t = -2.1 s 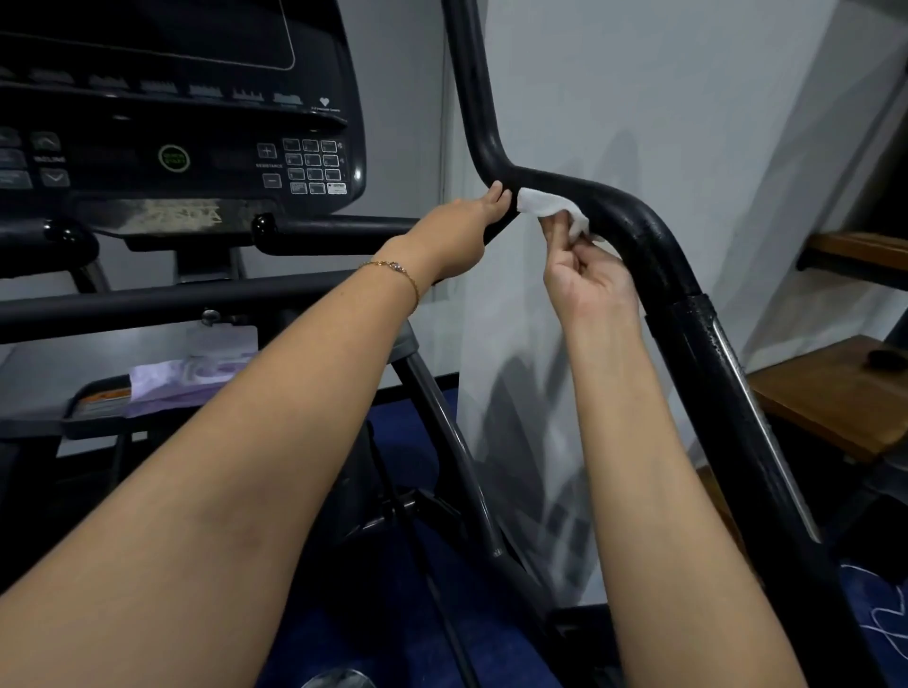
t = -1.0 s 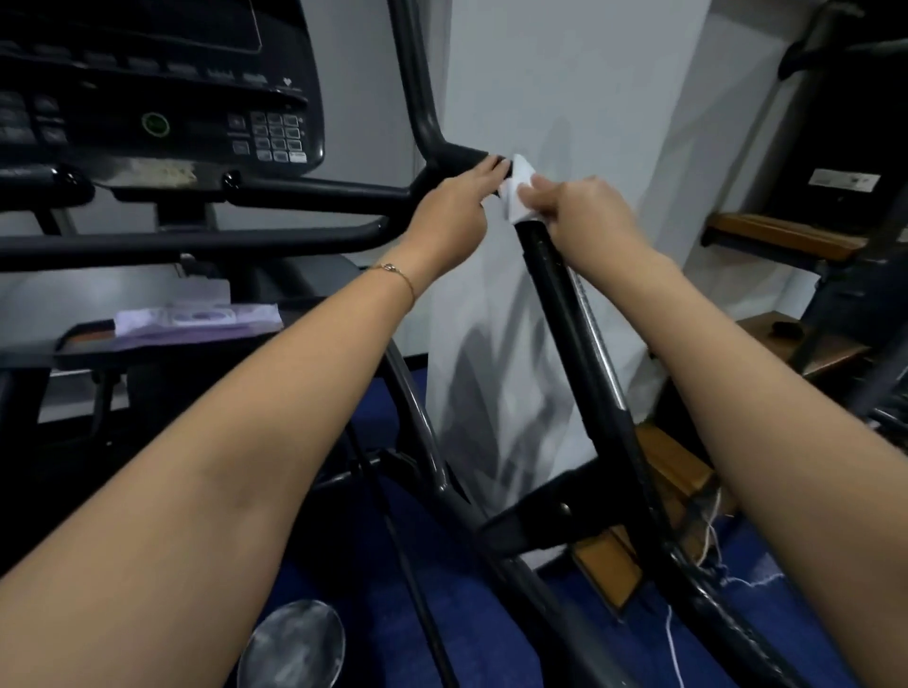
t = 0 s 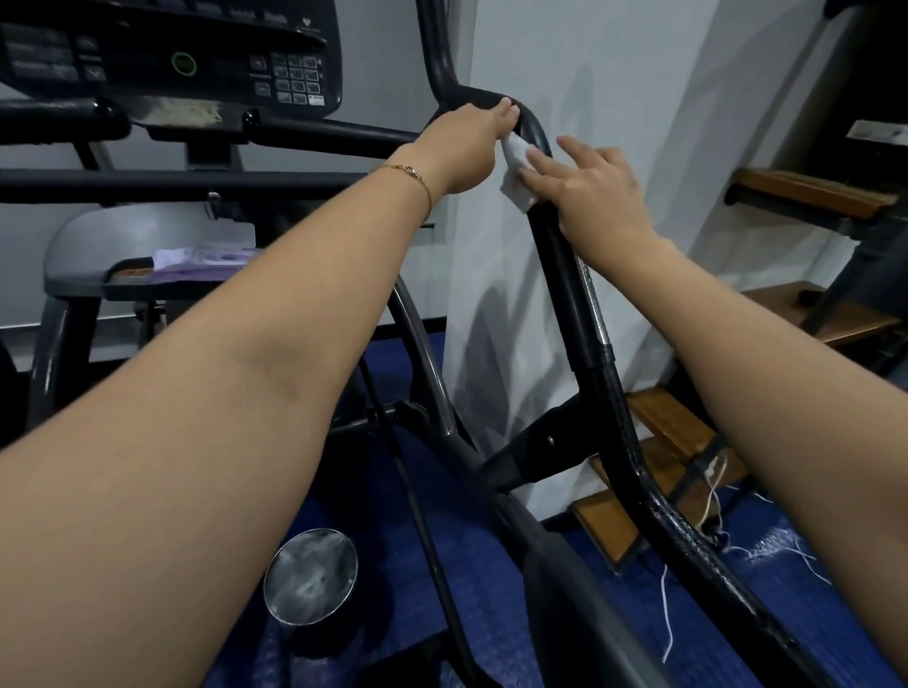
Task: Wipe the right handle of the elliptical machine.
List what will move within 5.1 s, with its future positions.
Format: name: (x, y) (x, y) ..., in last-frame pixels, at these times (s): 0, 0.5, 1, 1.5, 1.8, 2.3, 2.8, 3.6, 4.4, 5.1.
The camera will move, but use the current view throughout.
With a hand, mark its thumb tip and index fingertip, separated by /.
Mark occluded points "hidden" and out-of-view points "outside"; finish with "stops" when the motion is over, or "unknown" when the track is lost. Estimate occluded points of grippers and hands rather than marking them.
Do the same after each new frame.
white wet wipe: (518, 170) (527, 181) (481, 242) (528, 242) (517, 236) (525, 240) (548, 206) (563, 224) (569, 265) (587, 331)
left hand: (461, 141)/(515, 97) (514, 220)/(507, 183) (467, 230)/(465, 231) (526, 237)/(541, 231) (517, 234)/(531, 235) (530, 230)/(540, 227) (551, 196)/(541, 197) (489, 213)/(539, 160) (509, 232)/(551, 183) (500, 267)/(552, 213)
right hand: (569, 226)/(534, 210) (569, 218)/(533, 186) (562, 242)/(557, 218) (565, 241)/(557, 223) (563, 241)/(557, 223) (564, 240)/(556, 222) (592, 208)/(606, 165) (562, 229)/(570, 243) (574, 264)/(577, 287) (588, 321)/(602, 349)

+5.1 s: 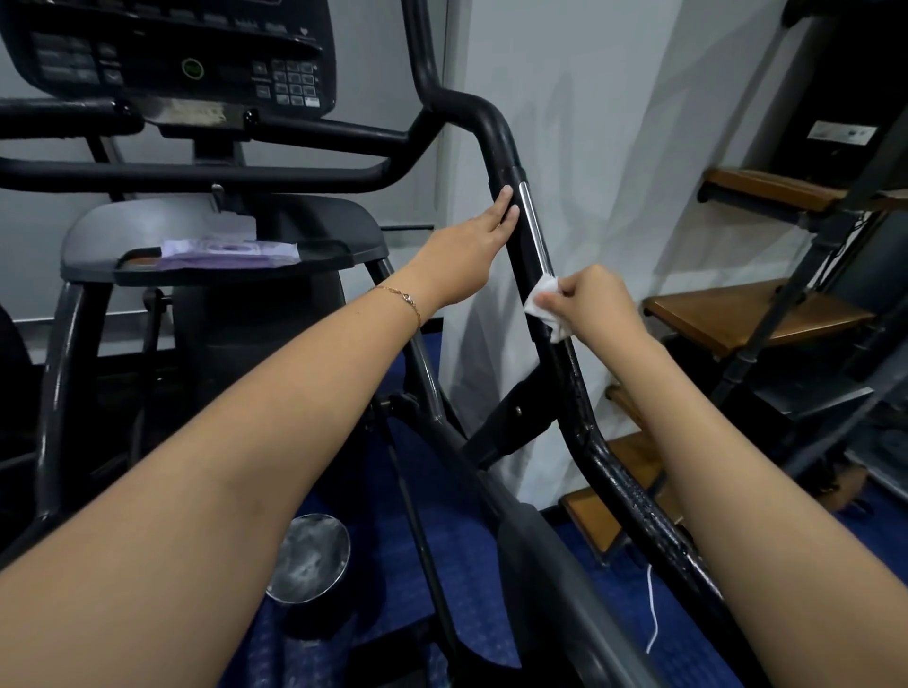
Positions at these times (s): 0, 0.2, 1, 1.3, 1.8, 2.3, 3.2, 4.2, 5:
white wet wipe: (545, 304) (550, 322) (552, 338) (543, 320) (526, 350) (529, 324) (568, 414) (556, 381) (562, 397)
left hand: (468, 246)/(515, 199) (467, 249)/(514, 200) (475, 249)/(515, 193) (502, 255)/(507, 222) (526, 323)/(542, 331) (530, 335)/(540, 330) (557, 424)/(558, 403) (496, 312)/(552, 269) (507, 339)/(553, 285)
right hand: (545, 295)/(558, 320) (547, 310)/(558, 334) (559, 332)/(569, 352) (547, 314)/(563, 338) (519, 334)/(502, 307) (578, 315)/(536, 291) (580, 317)/(540, 290) (579, 385)/(577, 387) (583, 396)/(580, 397)

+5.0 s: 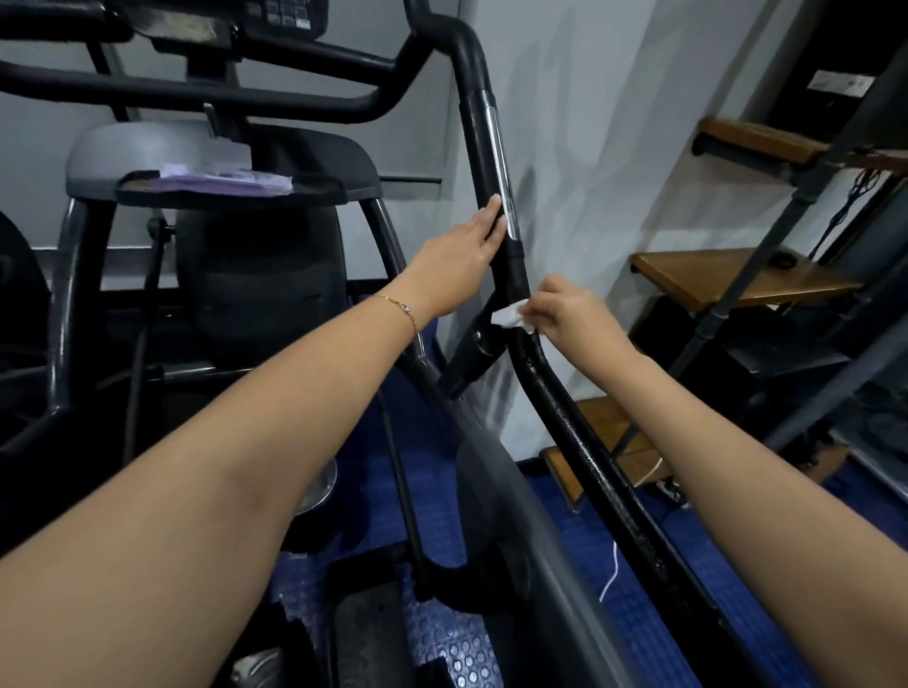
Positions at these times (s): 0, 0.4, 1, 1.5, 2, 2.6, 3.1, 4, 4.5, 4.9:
white wet wipe: (511, 316) (517, 341) (523, 360) (530, 376) (538, 389) (551, 416) (561, 430) (572, 436) (586, 458) (578, 446)
left hand: (460, 255)/(507, 206) (461, 275)/(513, 233) (468, 280)/(514, 234) (473, 284)/(519, 241) (483, 331)/(536, 301) (499, 360)/(534, 325) (503, 364)/(534, 326) (494, 417)/(546, 359) (494, 412)/(544, 357) (499, 411)/(545, 359)
right hand: (529, 316)/(529, 317) (532, 340)/(531, 336) (537, 357)/(534, 353) (545, 373)/(540, 372) (548, 383)/(543, 380) (564, 410)/(555, 407) (571, 423)/(562, 421) (594, 430)/(574, 421) (603, 453)/(586, 446) (598, 441)/(579, 432)

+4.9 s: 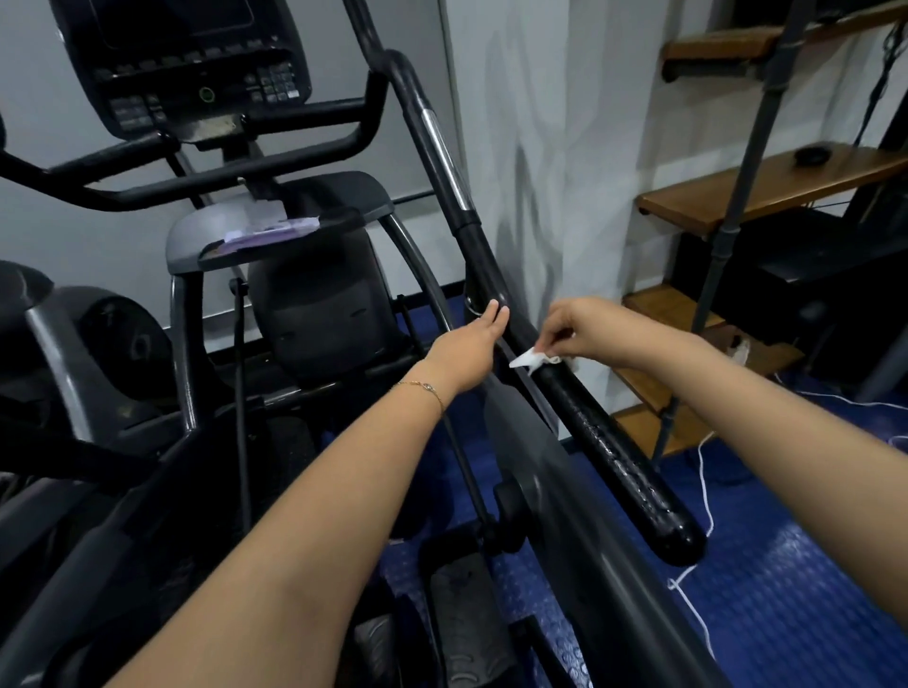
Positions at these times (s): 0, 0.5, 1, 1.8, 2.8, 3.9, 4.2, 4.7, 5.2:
white wet wipe: (532, 360) (555, 387) (550, 416) (524, 351) (524, 380) (515, 370) (567, 454) (585, 475) (614, 520)
left hand: (469, 348)/(505, 300) (469, 356)/(507, 302) (466, 356)/(506, 302) (505, 339)/(532, 354) (528, 381)/(539, 369) (520, 364)/(539, 355) (570, 441)/(597, 435) (586, 461)/(614, 454) (612, 498)/(640, 493)
right hand: (547, 352)/(532, 349) (572, 378)/(561, 378) (551, 396)/(542, 400) (528, 343)/(519, 337) (525, 330)/(519, 334) (535, 326)/(530, 332) (547, 330)/(543, 332) stops

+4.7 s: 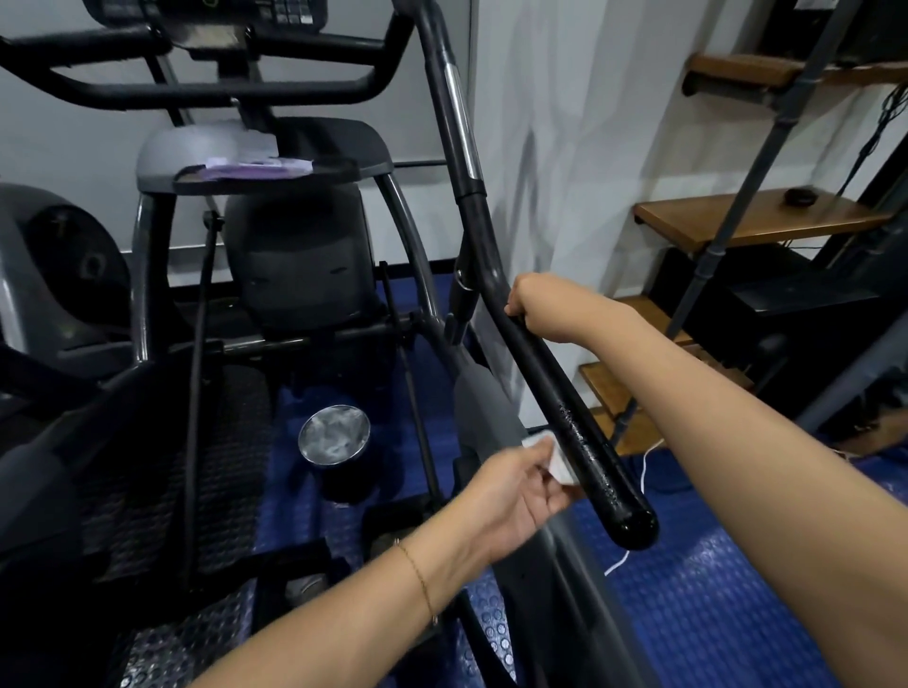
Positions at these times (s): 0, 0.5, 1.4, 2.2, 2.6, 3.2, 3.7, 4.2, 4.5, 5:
white wet wipe: (550, 455) (572, 500) (598, 471) (616, 449) (545, 314) (541, 381) (565, 423) (548, 432) (588, 431) (673, 430)
left hand: (554, 442)/(581, 439) (574, 479)/(600, 478) (566, 489)/(603, 464) (606, 455)/(622, 450) (542, 293)/(550, 304) (491, 327)/(527, 305) (484, 349)/(514, 325) (519, 348)/(530, 301) (519, 345)/(531, 298) (486, 319)/(526, 302)
right hand: (535, 309)/(532, 312) (539, 309)/(533, 310) (563, 347)/(529, 339) (568, 343)/(527, 339) (564, 326)/(556, 290) (561, 378)/(541, 375) (593, 454)/(569, 442) (557, 453)/(560, 451) unknown

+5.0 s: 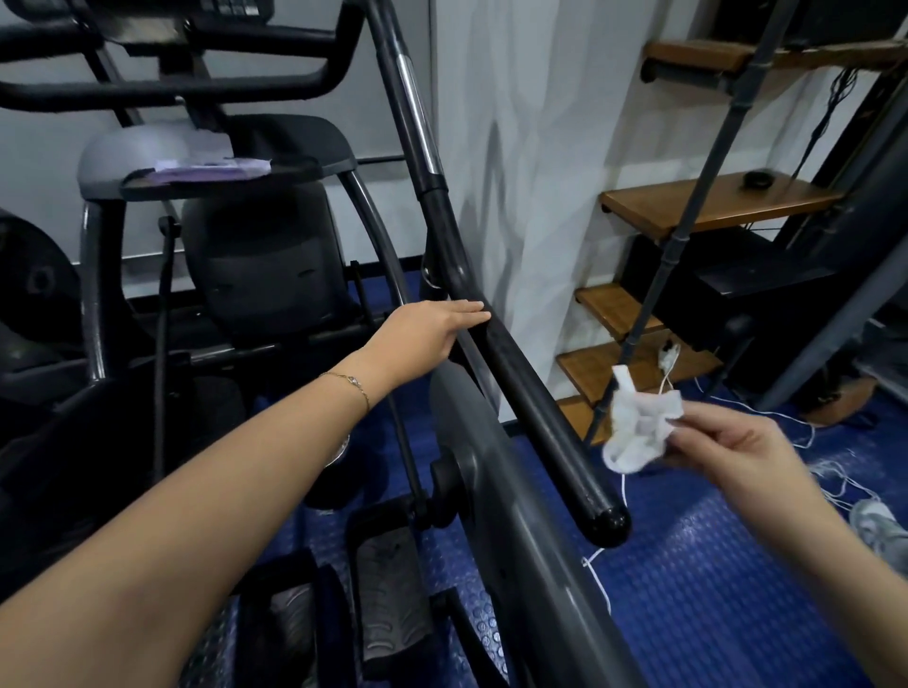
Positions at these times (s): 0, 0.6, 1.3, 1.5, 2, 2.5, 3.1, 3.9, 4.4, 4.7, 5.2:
white wet wipe: (640, 424) (512, 391) (510, 357) (476, 303) (451, 255) (437, 207) (427, 152) (370, 49) (378, 82) (409, 134) (298, 150)
left hand: (453, 319)/(492, 299) (444, 327)/(489, 297) (442, 297)/(462, 249) (418, 301)/(433, 247) (456, 291)/(446, 255) (474, 288)/(443, 253) (470, 268)/(442, 227) (456, 214)/(418, 184) (460, 218)/(423, 190) (400, 199)/(396, 184) (263, 140)/(257, 129)
right hand: (640, 436)/(636, 417) (534, 390)/(514, 382) (522, 369)/(510, 353) (486, 311)/(479, 303) (462, 263)/(456, 257) (450, 218)/(443, 213) (439, 165)/(429, 158) (376, 39)/(372, 38) (388, 91)/(390, 88) (414, 128)/(409, 125) (339, 133)/(317, 127)

